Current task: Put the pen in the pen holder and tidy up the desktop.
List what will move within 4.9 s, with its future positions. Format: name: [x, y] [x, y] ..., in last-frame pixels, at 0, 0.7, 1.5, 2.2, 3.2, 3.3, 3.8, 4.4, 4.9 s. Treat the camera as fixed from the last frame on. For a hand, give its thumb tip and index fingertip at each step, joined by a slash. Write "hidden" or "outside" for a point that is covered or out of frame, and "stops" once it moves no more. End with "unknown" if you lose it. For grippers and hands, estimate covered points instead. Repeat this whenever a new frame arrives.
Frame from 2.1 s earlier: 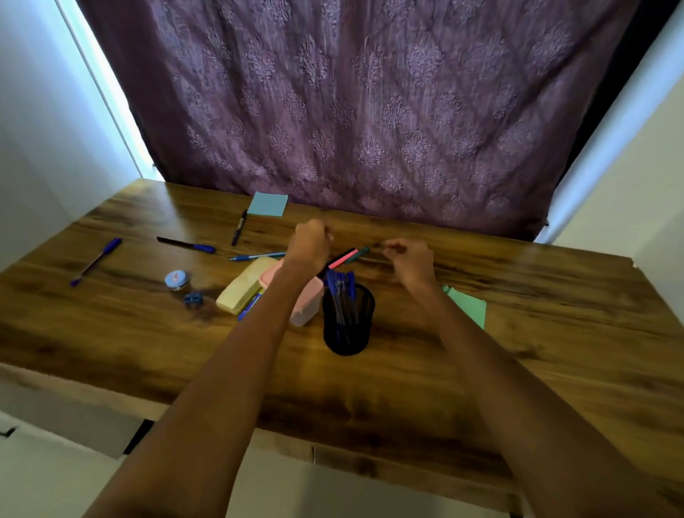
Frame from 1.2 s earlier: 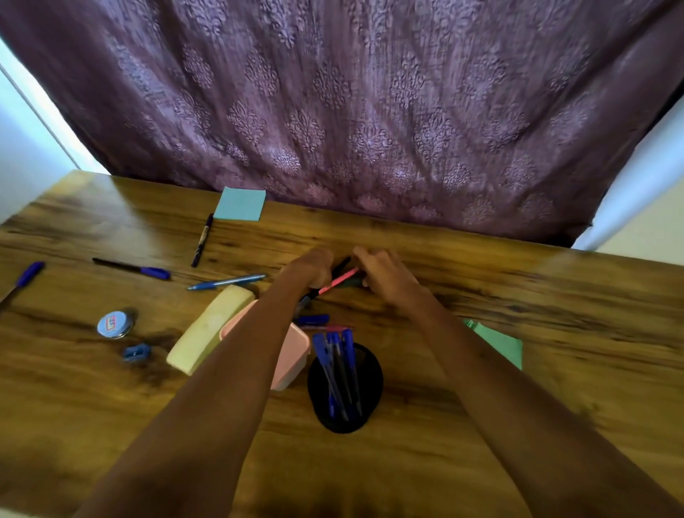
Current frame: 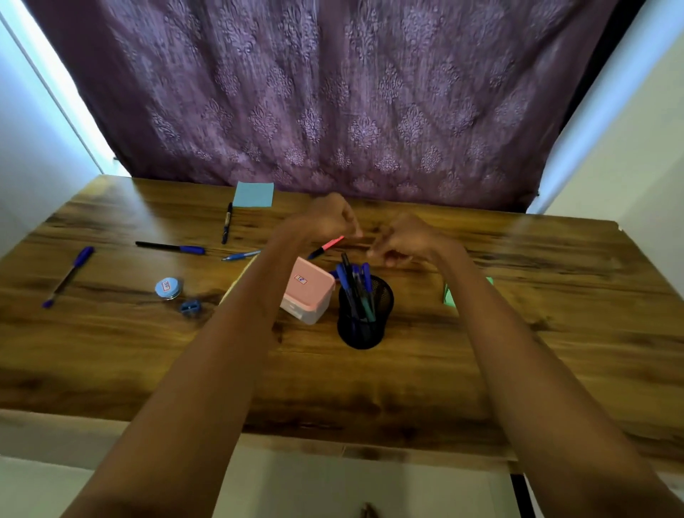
bright pink pen with black grip: [327, 247] [346, 245] [344, 175] [351, 292] stops
clear ballpoint pen with blue cap: [332, 274] [332, 276] [388, 207] [377, 286] hidden hidden hidden hidden hidden
light blue pen: [242, 255] [242, 255] hidden hidden [264, 233] [241, 217] [220, 216] [328, 198] [369, 279]
black and gold pen: [227, 223] [227, 223] [227, 223] [227, 223] [227, 223] [227, 223] [239, 247] [351, 195] [386, 258]
left hand: [362, 233]/[360, 234] [335, 247]/[336, 246] [347, 180]/[344, 163] [345, 238]/[346, 238] [267, 235]/[258, 229] [243, 224]/[233, 220] [214, 198]/[207, 190] [327, 184]/[330, 169] [372, 263]/[374, 260]
right hand: [371, 257]/[374, 257] [343, 277]/[339, 276] [412, 177]/[411, 179] [367, 238]/[374, 245] [275, 219]/[267, 211] [265, 211]/[255, 202] [240, 231]/[237, 234] [343, 176]/[344, 160] [385, 244]/[380, 245]

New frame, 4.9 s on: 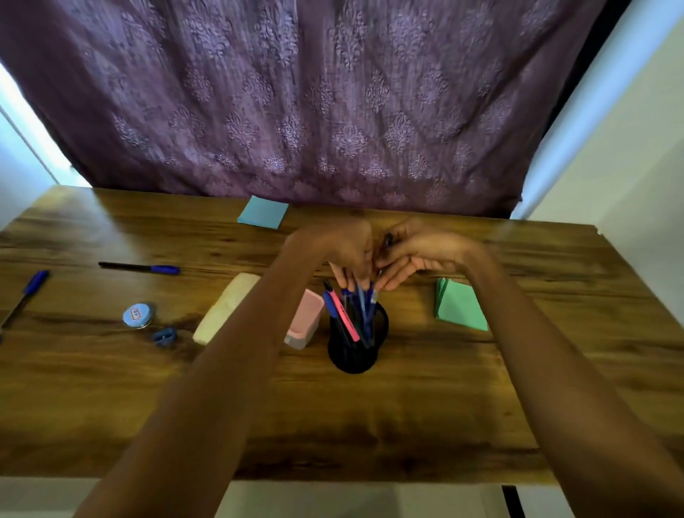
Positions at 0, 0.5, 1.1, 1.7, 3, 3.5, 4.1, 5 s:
black and gold pen: [378, 278] [383, 317] stops
thin translucent pink pen: hidden hidden hidden [366, 242] [368, 312] [365, 318] stops
black pen with blue cap: [139, 267] [139, 267] [139, 267] [139, 267] [356, 289] hidden hidden hidden
ballpoint pen with blue cap and blue end: [24, 299] [24, 299] [24, 299] [24, 299] [24, 299] [24, 299] [22, 290] [323, 219]
left hand: [365, 285]/[366, 281] [344, 242]/[344, 247] [272, 242]/[278, 238] [195, 251]/[194, 238] [361, 284]/[355, 267] [213, 238]/[218, 240] [10, 306]/[8, 300] [281, 247]/[291, 240]
right hand: [378, 265]/[373, 266] [364, 251]/[367, 269] [332, 302]/[326, 295] [372, 225]/[364, 220] [377, 295]/[373, 277] [227, 235]/[229, 235] [23, 304]/[13, 304] [317, 223]/[318, 172]

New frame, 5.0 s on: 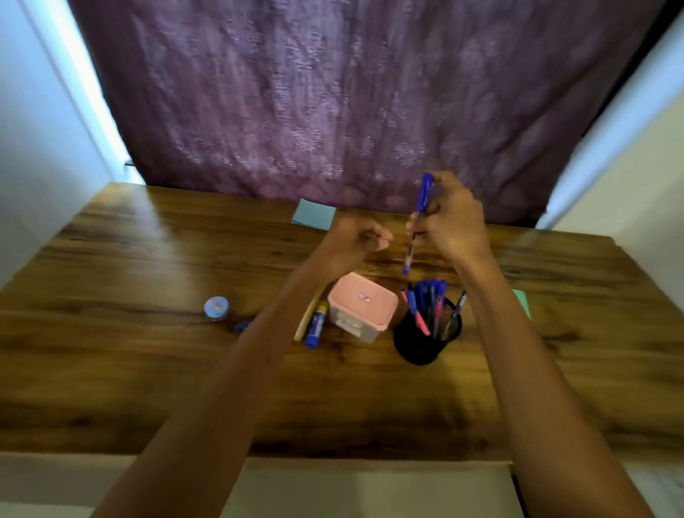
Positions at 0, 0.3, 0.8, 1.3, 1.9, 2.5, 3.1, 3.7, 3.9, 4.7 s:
ballpoint pen with blue cap and blue end: [418, 222] [454, 288] [440, 309] hidden hidden hidden hidden hidden hidden hidden
black mesh pen holder: [426, 333] [426, 333] [426, 333] [426, 333] [426, 333] [424, 331] [541, 333] outside outside outside
left hand: [377, 246]/[382, 240] [412, 272]/[422, 269] [410, 272]/[422, 279] [414, 266]/[418, 277] [354, 269]/[352, 269] [410, 306]/[413, 270] [566, 360]/[549, 302] outside outside outside
right hand: [419, 225]/[423, 180] [455, 271]/[453, 253] [436, 308]/[434, 295] [441, 301]/[440, 289] [475, 292]/[470, 295] [461, 318]/[456, 331] [593, 324]/[587, 340] outside outside outside

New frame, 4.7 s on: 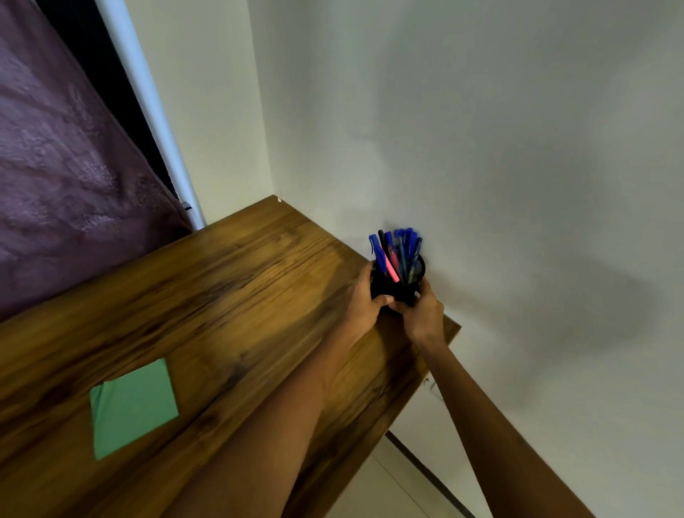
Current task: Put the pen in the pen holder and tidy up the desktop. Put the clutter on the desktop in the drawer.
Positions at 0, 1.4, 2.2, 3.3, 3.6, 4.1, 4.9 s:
left hand: [391, 300]/[379, 262] outside unknown
right hand: [390, 298]/[411, 272] outside unknown

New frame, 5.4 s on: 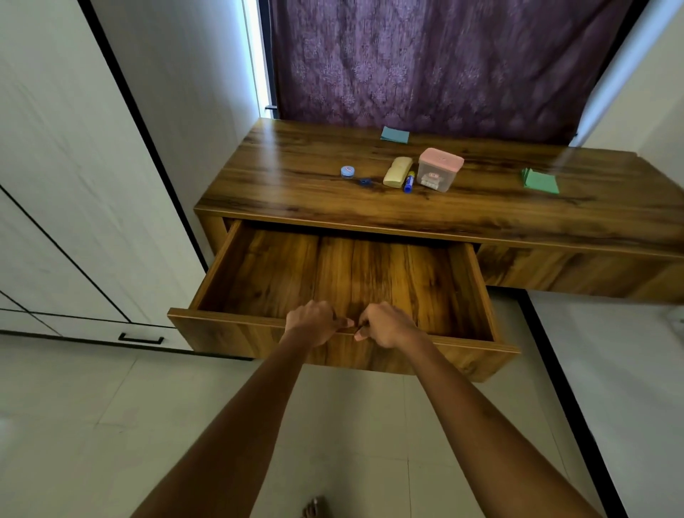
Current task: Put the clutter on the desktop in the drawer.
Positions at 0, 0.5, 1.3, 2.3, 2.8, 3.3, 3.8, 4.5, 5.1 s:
wooden drawer: [340, 344] [347, 318] stops
plastic box with pink lid: [439, 170] [439, 170] [437, 166] [392, 175] [263, 250] [243, 289] [243, 292] [243, 285] [243, 285]
left hand: [351, 321]/[331, 325] [360, 250]/[360, 249] [426, 157]/[422, 161] [376, 167]/[376, 164] [247, 238]/[252, 232] [237, 263]/[239, 260] [244, 262]/[242, 260] [378, 168]/[375, 164] [399, 176]/[388, 165]
right hand: [355, 335]/[358, 327] [377, 265]/[388, 248] [448, 155]/[457, 150] [397, 155]/[400, 168] [276, 238]/[274, 238] [263, 273]/[267, 270] [258, 265]/[261, 269] [400, 166]/[396, 169] [409, 175]/[407, 168]

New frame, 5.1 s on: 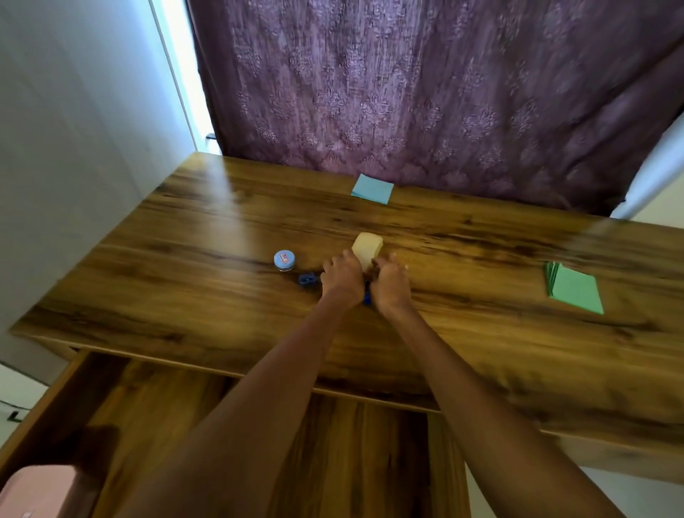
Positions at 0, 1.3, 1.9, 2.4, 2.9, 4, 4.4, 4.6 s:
pale yellow case: [363, 254] [125, 377] [130, 402] [128, 382] [116, 395] stops
blue and yellow glue stick: [368, 296] [368, 296] [368, 296] [368, 296] [368, 296] [374, 267] [370, 272] [330, 274]
small jar with light blue lid: [284, 260] [284, 260] [284, 260] [284, 260] [284, 260] [290, 258] [283, 264] [258, 266]
left hand: [359, 276]/[345, 254] [74, 349]/[92, 335] [99, 402]/[128, 368] [118, 392]/[129, 386] [129, 327]/[145, 311] [290, 269]/[287, 239] [284, 269]/[277, 247] [259, 273]/[249, 244]
right hand: [374, 276]/[374, 259] [102, 406]/[131, 384] [112, 415]/[143, 401] [152, 391]/[142, 395] [186, 340]/[180, 349] [367, 267]/[387, 261] [367, 264]/[389, 243] [325, 269]/[340, 248]

